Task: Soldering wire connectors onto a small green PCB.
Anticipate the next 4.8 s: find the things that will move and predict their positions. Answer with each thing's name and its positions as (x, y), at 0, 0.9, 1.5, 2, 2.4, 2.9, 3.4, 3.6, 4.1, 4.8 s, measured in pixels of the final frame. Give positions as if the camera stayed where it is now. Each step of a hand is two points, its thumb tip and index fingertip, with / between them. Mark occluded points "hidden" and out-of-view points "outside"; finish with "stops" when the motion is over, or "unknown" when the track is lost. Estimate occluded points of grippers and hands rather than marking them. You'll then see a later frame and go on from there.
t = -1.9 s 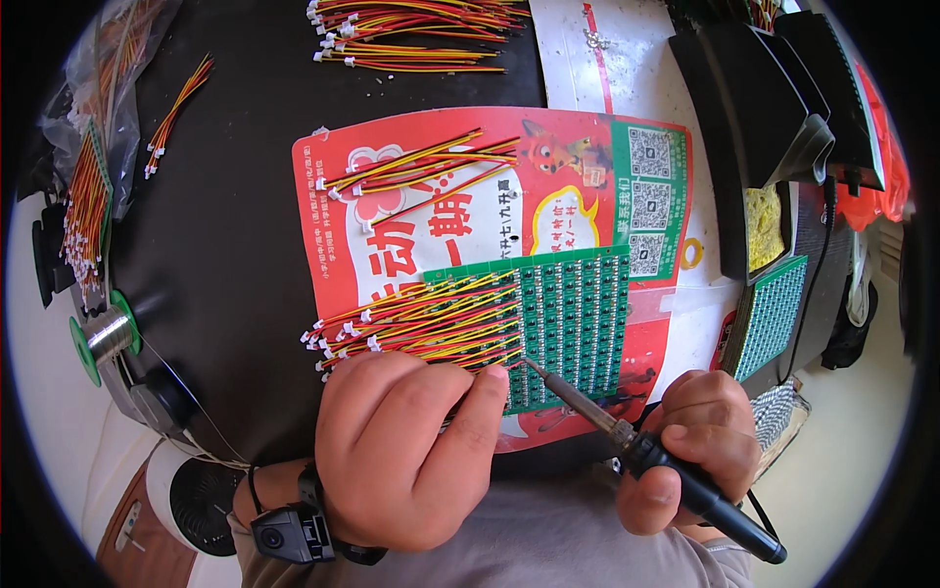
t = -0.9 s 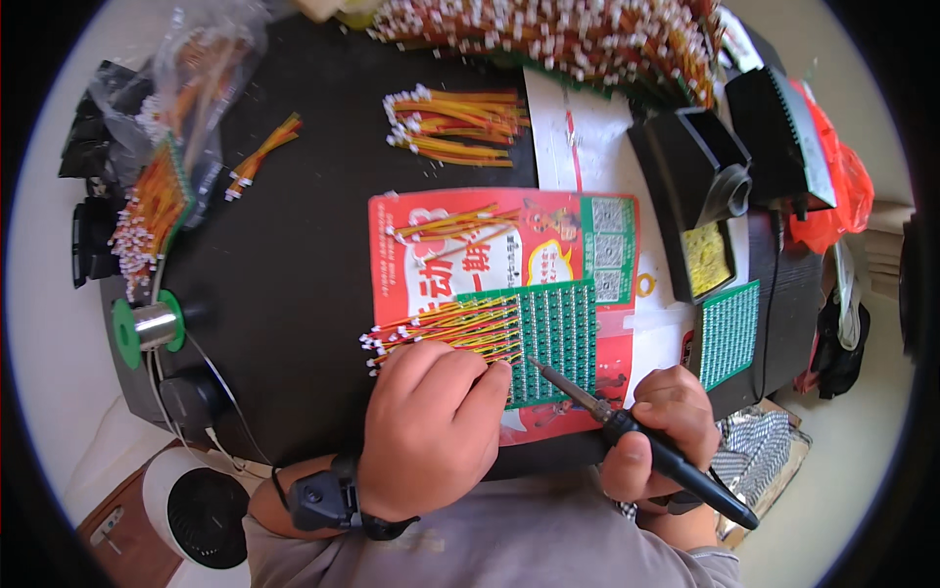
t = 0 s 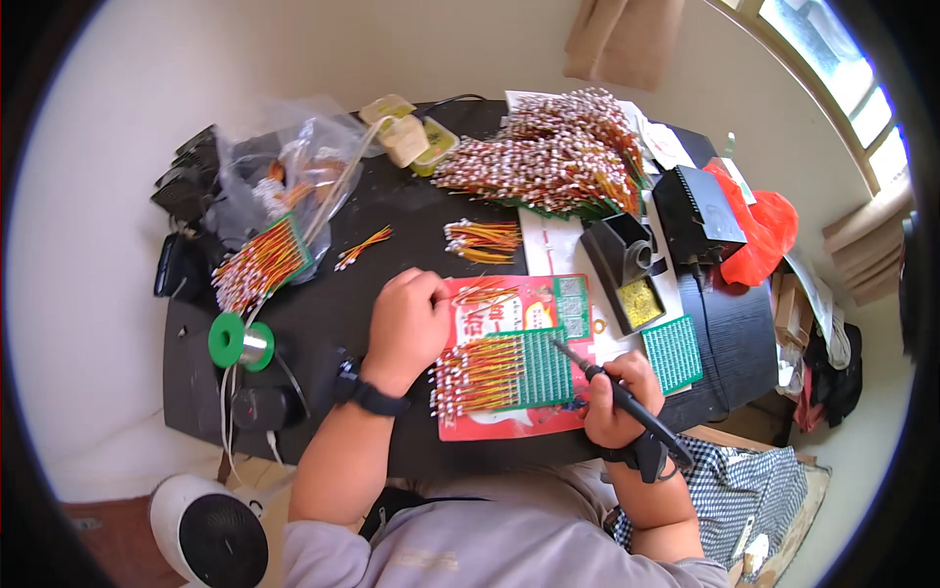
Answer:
black soldering iron: (623, 398) (615, 408) (616, 425) (618, 407) (603, 417) (596, 415) stops
red-yellow-black wire with white connector: (458, 295) (447, 347) (437, 385) (502, 407) (507, 396) (503, 390) stops
left hand: (437, 301)/(438, 297) (465, 365)/(462, 356) (457, 372)/(457, 366) (502, 412)/(520, 396) (497, 415)/(510, 395) stops
right hand: (591, 374)/(603, 371) (583, 387)/(596, 377) (578, 407)/(596, 394) (590, 409)/(606, 387) (577, 423)/(594, 399) (572, 424)/(593, 398) stops

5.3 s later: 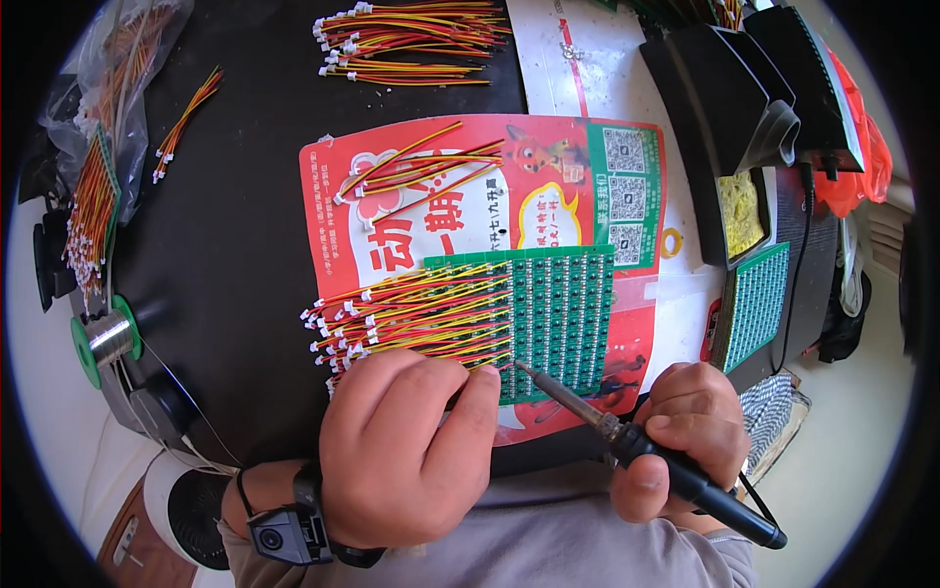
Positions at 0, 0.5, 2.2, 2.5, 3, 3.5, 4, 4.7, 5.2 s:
black soldering iron: (649, 451) (648, 452) (680, 441) (680, 443) (674, 447) (661, 452) (646, 447) stops
green PCB panel with soldered wires: (520, 326) (520, 326) (514, 318) (519, 313) (517, 318) (520, 307) stops
red-yellow-black wire with white connector: hidden hidden (529, 416) (494, 382) (466, 411) (476, 373) (472, 356) stops
right hand: (602, 458)/(658, 426) (596, 458)/(651, 427) (670, 491)/(715, 424) (661, 483)/(709, 418) (636, 467)/(691, 420) (617, 458)/(668, 422) (595, 456)/(654, 421) (597, 461)/(658, 422) (592, 460)/(649, 422)

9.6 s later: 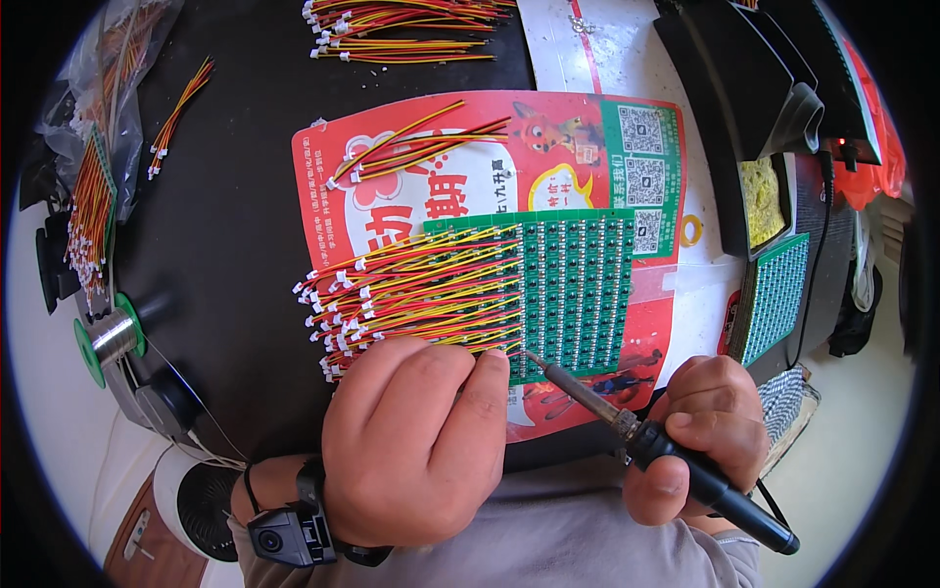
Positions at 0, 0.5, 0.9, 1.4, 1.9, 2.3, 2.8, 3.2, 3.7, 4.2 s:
black soldering iron: (661, 450) (660, 450) (658, 453) (667, 452) (684, 451) (685, 453) (689, 452) (678, 450) (676, 452) (675, 457)
red-yellow-black wire with white connector: (479, 350) (478, 350) (478, 350) (477, 348) (444, 366) (417, 381) hidden hidden hidden hidden
red-yellow-black wire with white connector: (395, 132) (395, 132) (395, 132) (395, 132) (395, 132) (394, 153) (362, 376) (373, 466) (477, 444) (480, 373)
right hand: (613, 465)/(675, 424) (609, 461)/(672, 421) (605, 464)/(669, 426) (625, 487)/(685, 433) (653, 473)/(705, 422) (654, 472)/(703, 423) (647, 462)/(702, 422) (638, 467)/(695, 425) (634, 470)/(691, 428) (632, 468)/(685, 431)

